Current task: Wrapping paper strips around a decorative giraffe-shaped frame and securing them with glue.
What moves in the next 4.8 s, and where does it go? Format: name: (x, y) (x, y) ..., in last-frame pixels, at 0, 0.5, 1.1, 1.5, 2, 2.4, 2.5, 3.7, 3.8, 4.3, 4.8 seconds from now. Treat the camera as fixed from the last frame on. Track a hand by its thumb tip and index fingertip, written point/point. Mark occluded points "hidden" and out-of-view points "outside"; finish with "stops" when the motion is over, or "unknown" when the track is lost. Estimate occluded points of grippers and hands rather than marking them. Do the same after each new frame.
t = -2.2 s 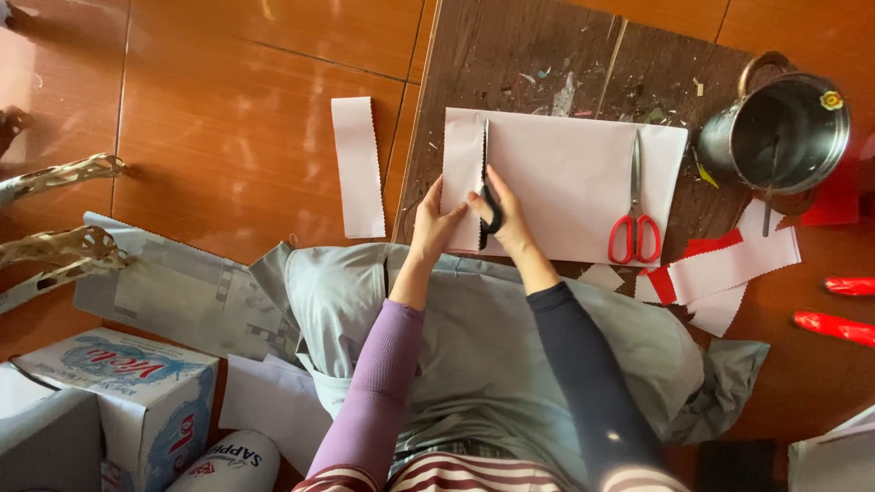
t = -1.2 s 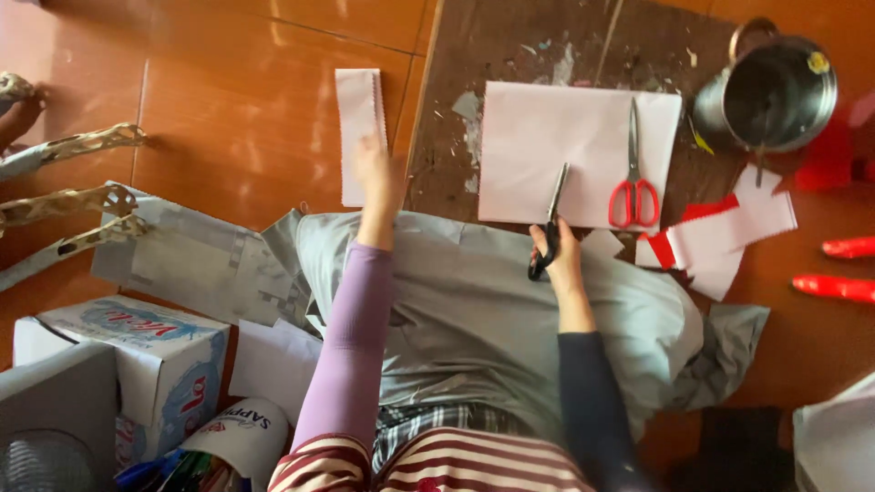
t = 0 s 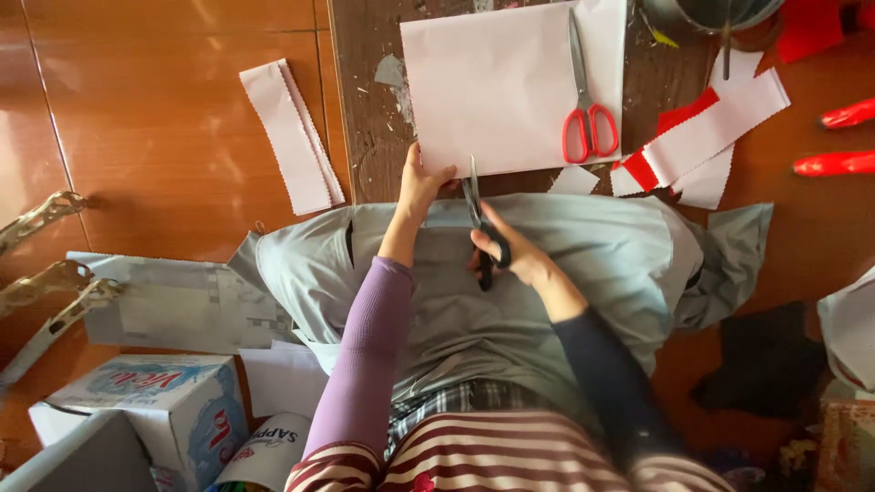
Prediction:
black-handled pinking shears: (480, 225) (475, 213) (464, 193) (461, 175) (455, 158) (457, 151) (453, 132) (485, 163) (497, 171) (511, 191) (550, 155)
folded pale pink paper sheet: (514, 90) (515, 91) (508, 96) (505, 102) (503, 106) (506, 107) (502, 104) (535, 101) (535, 101) (530, 107) (535, 119)
pink zigzag-edged paper strip: hidden hidden hidden hidden hidden hidden hidden (292, 108) (292, 131) (284, 165) (284, 165)
left hand: (454, 167)/(435, 141) (453, 166)/(432, 132) (443, 161)/(415, 116) (438, 158)/(404, 114) (436, 152)/(405, 113) (437, 153)/(405, 112) (437, 153)/(404, 111) (324, 145)/(278, 101) (322, 156)/(272, 120) (462, 164)/(462, 168) (470, 176)/(459, 158)
right hand: (473, 235)/(474, 201) (454, 225)/(470, 181) (445, 209)/(461, 166) (448, 189)/(459, 156) (443, 166)/(447, 136) (441, 153)/(451, 123) (442, 141)/(452, 111) (471, 177)/(482, 130) (481, 189)/(495, 142) (494, 201)/(513, 171) (527, 161)/(559, 130)

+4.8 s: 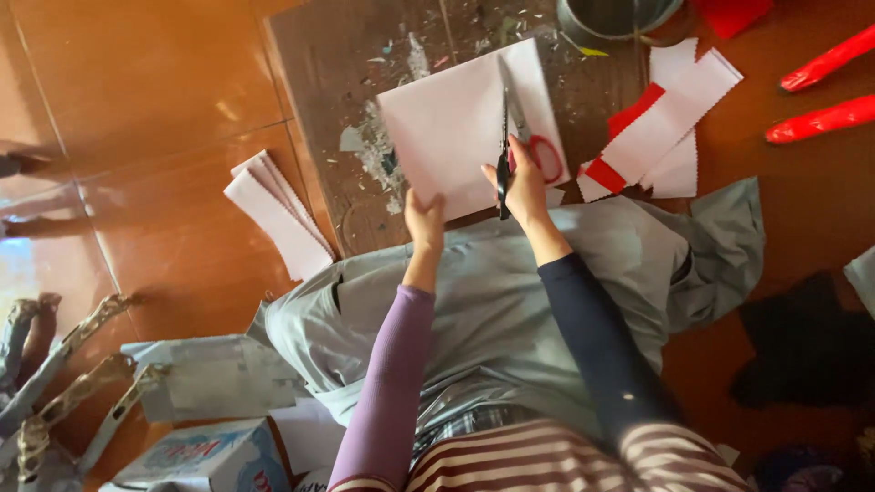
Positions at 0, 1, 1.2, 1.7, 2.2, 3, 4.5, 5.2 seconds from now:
black-handled pinking shears: (503, 161) (459, 249) (457, 252) (453, 234) (445, 219) (437, 198) (425, 176) (490, 204)
folded pale pink paper sheet: (472, 133) (452, 142) (451, 143) (453, 143) (452, 150) (460, 158) (482, 153) (482, 153)
pink zigzag-edged paper strip: hidden hidden hidden hidden hidden hidden (362, 176) (281, 231)
left hand: (442, 195)/(430, 182) (437, 212)/(412, 186) (437, 212)/(412, 187) (436, 211)/(413, 187) (432, 207)/(409, 181) (431, 211)/(413, 185) (376, 193)/(363, 171) (366, 205)/(361, 204)
right hand: (482, 171)/(506, 137) (451, 261)/(454, 229) (443, 264)/(448, 220) (439, 252)/(445, 213) (431, 236)/(438, 196) (420, 205)/(431, 172) (413, 187)/(417, 146) (473, 217)/(490, 178)

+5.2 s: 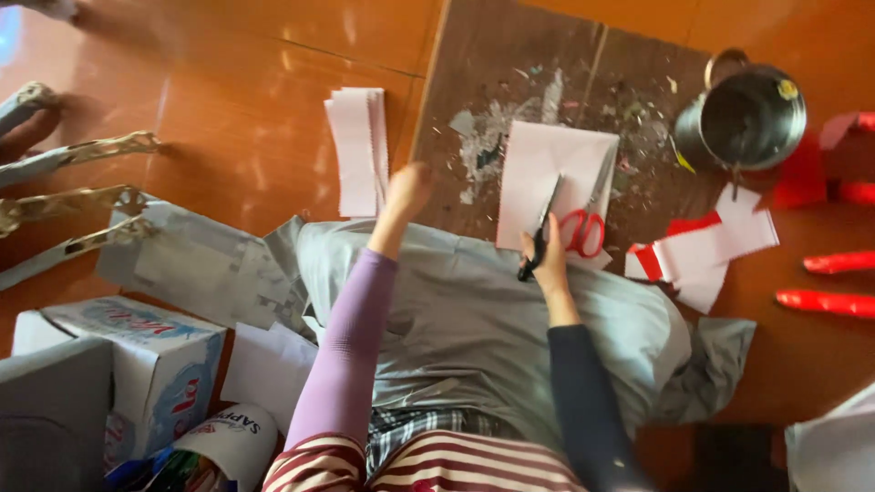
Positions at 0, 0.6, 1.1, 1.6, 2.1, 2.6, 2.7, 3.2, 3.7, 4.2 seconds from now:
black-handled pinking shears: (540, 232) (536, 244) (516, 282) (508, 261) (503, 265) (501, 253) (502, 260) (499, 243) (497, 222) (508, 200)
folded pale pink paper sheet: (555, 189) (547, 195) (516, 160) (523, 165) (523, 164) (522, 178) (519, 184) (517, 191) (517, 196) (547, 193)
left hand: (431, 178)/(425, 176) (511, 229)/(499, 226) (481, 205)/(469, 179) (491, 218)/(474, 178) (488, 220)/(473, 177) (489, 217)/(472, 176) (486, 217)/(470, 175) (485, 225)/(471, 180) stops
right hand: (522, 236)/(549, 211) (523, 246)/(544, 223) (512, 291)/(516, 259) (500, 268)/(506, 240) (485, 271)/(504, 240) (483, 263)/(504, 231) (486, 265)/(503, 234) (482, 249)/(504, 220) (479, 224)/(503, 200) (490, 205)/(514, 179)

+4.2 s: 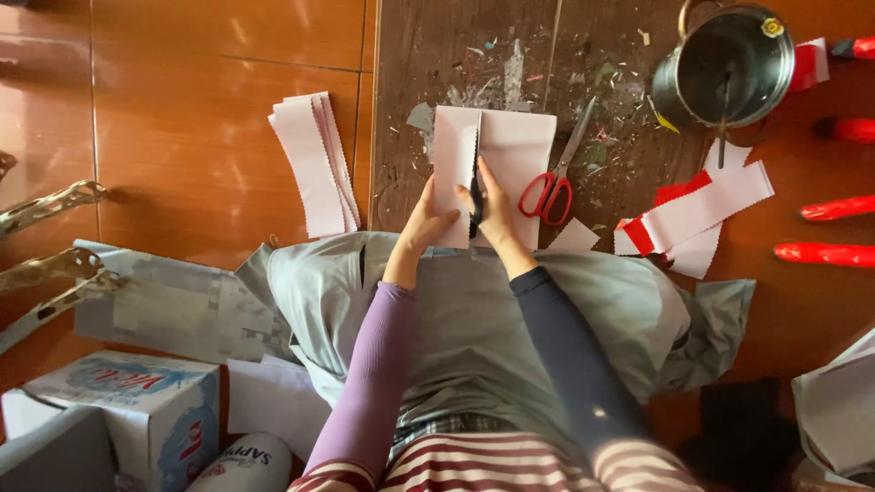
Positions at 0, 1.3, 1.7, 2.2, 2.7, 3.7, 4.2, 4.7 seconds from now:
black-handled pinking shears: (476, 184) (501, 228) (505, 235) (518, 258) (483, 269) (477, 255) (478, 245) (483, 224)
folded pale pink paper sheet: (514, 171) (509, 171) (506, 175) (458, 161) (465, 163) (472, 174) (477, 181) (479, 187)
pink zigzag-edged paper strip: (454, 171) (290, 178) stops
left hand: (456, 218)/(440, 173) (466, 207)/(462, 207) (488, 218)/(475, 203) (446, 203)/(430, 175) (454, 208)/(431, 173) (457, 221)/(442, 184) (462, 227)/(449, 191) (459, 227)/(442, 185)
right hand: (457, 193)/(479, 160) (492, 239)/(494, 222) (492, 242)/(493, 230) (507, 274)/(516, 247) (470, 287)/(480, 249) (459, 265)/(479, 235) (460, 247)/(477, 216) (467, 232)/(484, 203)

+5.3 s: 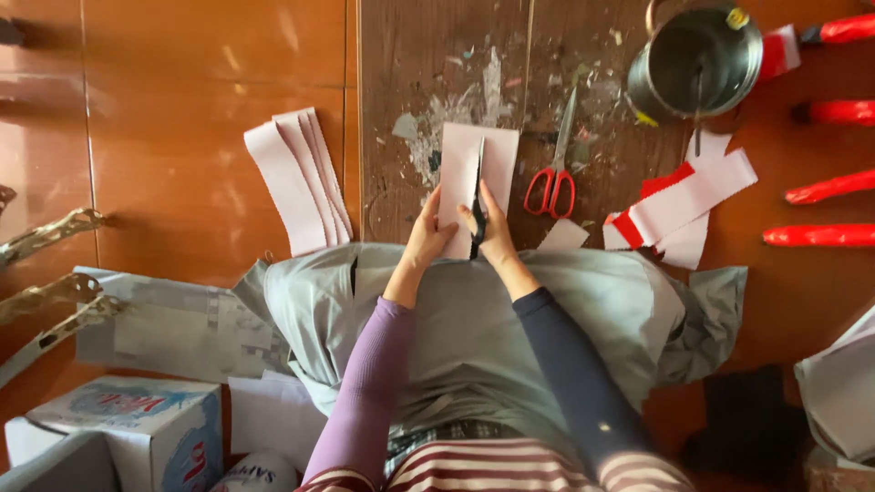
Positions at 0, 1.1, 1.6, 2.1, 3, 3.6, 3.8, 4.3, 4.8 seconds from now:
black-handled pinking shears: (477, 205) (551, 189) (552, 204) stops
stack of pink zigzag-edged paper strips: (299, 182) (299, 182) (299, 165) (320, 158) (727, 335) (801, 391) (744, 386) stops
pink zigzag-edged paper strip: hidden (328, 164) (282, 172) hidden hidden hidden hidden hidden hidden
left hand: (456, 223)/(443, 181) (323, 192)/(307, 161) (281, 198)/(258, 197) (322, 195)/(312, 196) (380, 244)/(384, 242) (477, 417)/(479, 406) (478, 406)/(480, 394) (465, 417)/(476, 393) (147, 363)/(140, 354)
right hand: (459, 207)/(480, 178) (531, 198)/(562, 155) (411, 192)/(406, 177) (329, 196)/(333, 197) (718, 330)/(712, 295) (753, 372)/(760, 356) (712, 334)/(736, 335) (454, 261)/(455, 255) (454, 270)/(472, 265)

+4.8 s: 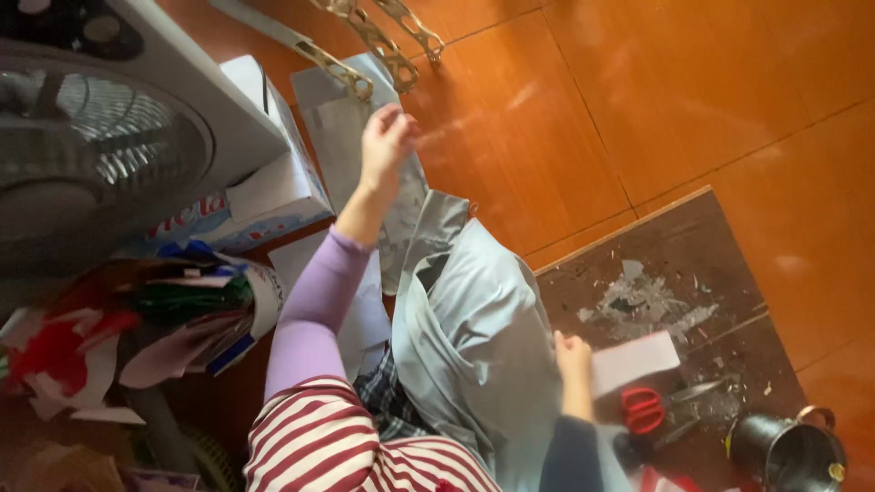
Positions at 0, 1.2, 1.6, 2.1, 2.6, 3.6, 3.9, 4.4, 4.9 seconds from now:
black-handled pinking shears: (670, 437) (670, 437) (670, 437) (670, 437) (670, 437) (670, 437) (703, 490) outside outside
red-handled scissors: (662, 403) (662, 403) (662, 403) (662, 403) (662, 403) (662, 403) (687, 416) (757, 482) (757, 482)
woven bamboo giraffe frame partly covered in grey paper: hidden outside outside outside (780, 233) (815, 331) (811, 320) (829, 356) outside
left hand: (407, 117)/(403, 105) (386, 117)/(390, 98) (439, 238)/(447, 185) (605, 235)/(640, 197) (621, 228)/(629, 212) (630, 291)/(638, 274) (630, 292)/(634, 277) (643, 302)/(656, 280) (635, 299)/(636, 278)
right hand: (556, 331)/(565, 345) (549, 333)/(556, 342) (631, 324)/(618, 317) (733, 350)/(759, 344) (699, 340)/(699, 342) (657, 398)/(689, 399) (668, 409)/(702, 413) (695, 420)/(730, 428) (744, 404)/(752, 408)

